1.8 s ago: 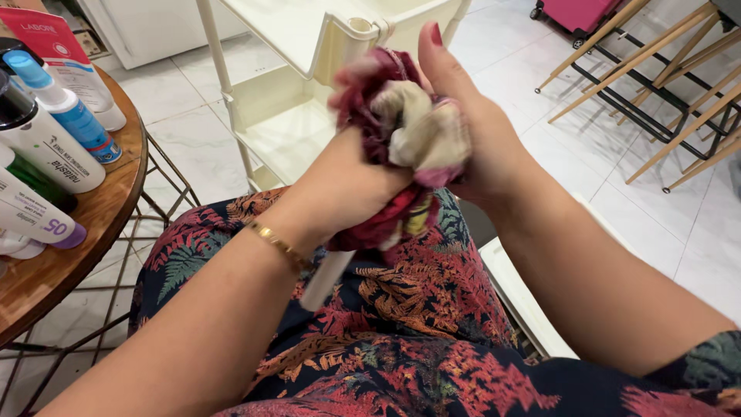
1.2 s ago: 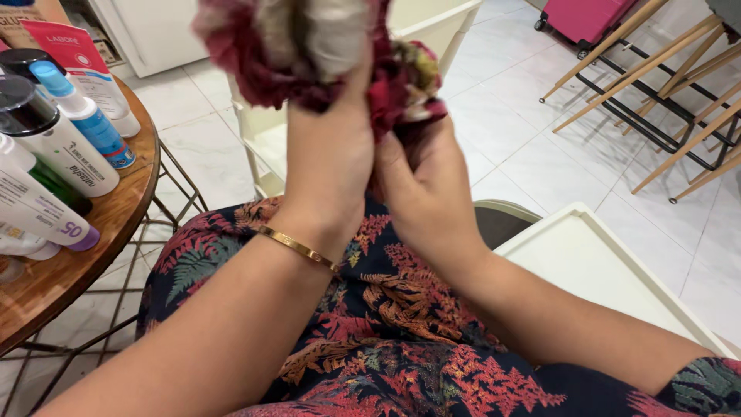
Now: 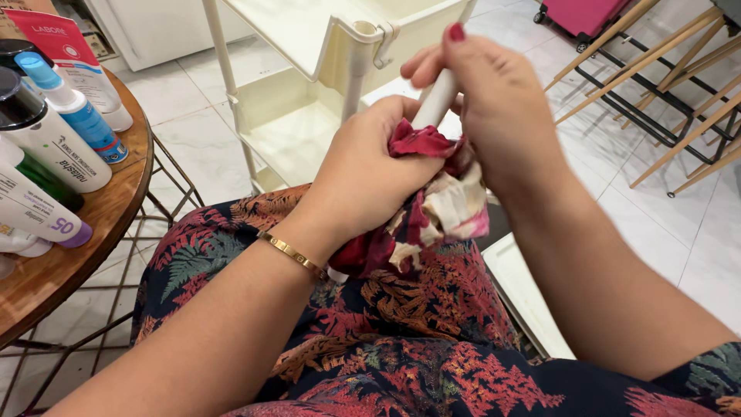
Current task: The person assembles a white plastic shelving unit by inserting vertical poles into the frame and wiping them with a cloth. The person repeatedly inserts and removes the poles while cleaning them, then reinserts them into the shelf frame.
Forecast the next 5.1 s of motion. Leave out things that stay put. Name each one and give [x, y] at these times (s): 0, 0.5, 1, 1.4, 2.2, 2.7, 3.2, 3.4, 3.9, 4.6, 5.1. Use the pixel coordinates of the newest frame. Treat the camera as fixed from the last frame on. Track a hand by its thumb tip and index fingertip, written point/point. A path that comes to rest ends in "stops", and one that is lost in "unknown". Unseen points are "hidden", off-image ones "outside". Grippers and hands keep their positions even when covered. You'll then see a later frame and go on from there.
red and cream patterned cloth: [426, 199] [418, 200] [408, 201] [391, 197] [386, 199] [337, 133] [324, 148] [316, 143] [295, 139] [336, 168] [344, 172]
white plastic pole: [426, 118] [447, 99] [438, 99] [410, 116] [405, 118] [395, 69] [312, 123] [320, 133] [325, 158] [307, 118] [314, 118]
left hand: [441, 150]/[427, 108] [435, 159]/[404, 85] [429, 163]/[386, 71] [412, 165]/[369, 63] [410, 164]/[373, 61] [328, 81]/[334, 67] [300, 73]/[308, 85] [283, 75]/[318, 97] [256, 61]/[287, 79] [327, 86]/[325, 91] [319, 84]/[336, 98]
right hand: [457, 32]/[419, 68] [514, 11]/[468, 43] [486, 14]/[447, 48] [452, 39]/[427, 70] [450, 43]/[424, 74] [469, 89]/[464, 103] [358, 180]/[363, 191] [362, 177]/[365, 190] [362, 191]/[362, 202] [368, 185]/[379, 177] [370, 185]/[374, 180]

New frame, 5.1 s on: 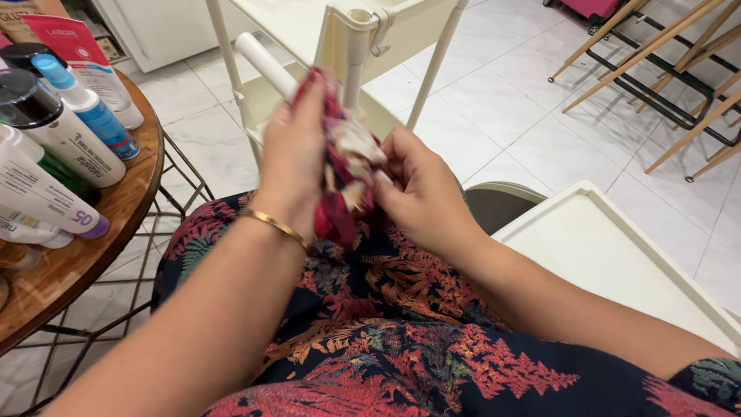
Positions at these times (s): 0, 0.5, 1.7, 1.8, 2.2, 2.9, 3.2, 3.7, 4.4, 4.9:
red and cream patterned cloth: [345, 160] [341, 160] [315, 266] stops
white plastic pole: [310, 107] [306, 113] outside outside outside outside outside outside outside outside
left hand: [314, 71]/[332, 86] [307, 73]/[323, 87] [355, 144]/[360, 126] [359, 51]/[348, 17] [400, 17]/outside [406, 17]/outside [403, 18]/outside [398, 15]/outside [400, 16]/outside [398, 15]/[380, 1]
right hand: [368, 171]/[372, 167] [372, 176]/[389, 163] unknown

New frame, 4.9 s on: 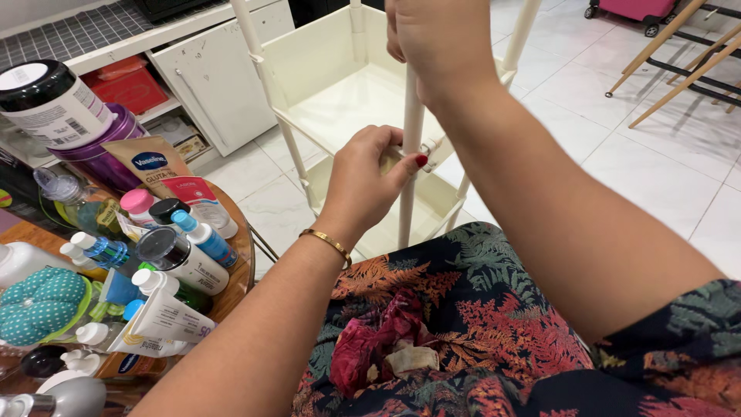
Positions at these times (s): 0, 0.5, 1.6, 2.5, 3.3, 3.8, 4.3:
white plastic pole: [415, 70] [417, 73] [403, 82] [408, 84] [420, 68] [415, 79] hidden
right hand: outside/[411, 20] outside/[423, 22] [376, 11]/[405, 40] [379, 21]/[400, 61] [385, 40]/[412, 93] [395, 8]/[420, 46] unknown

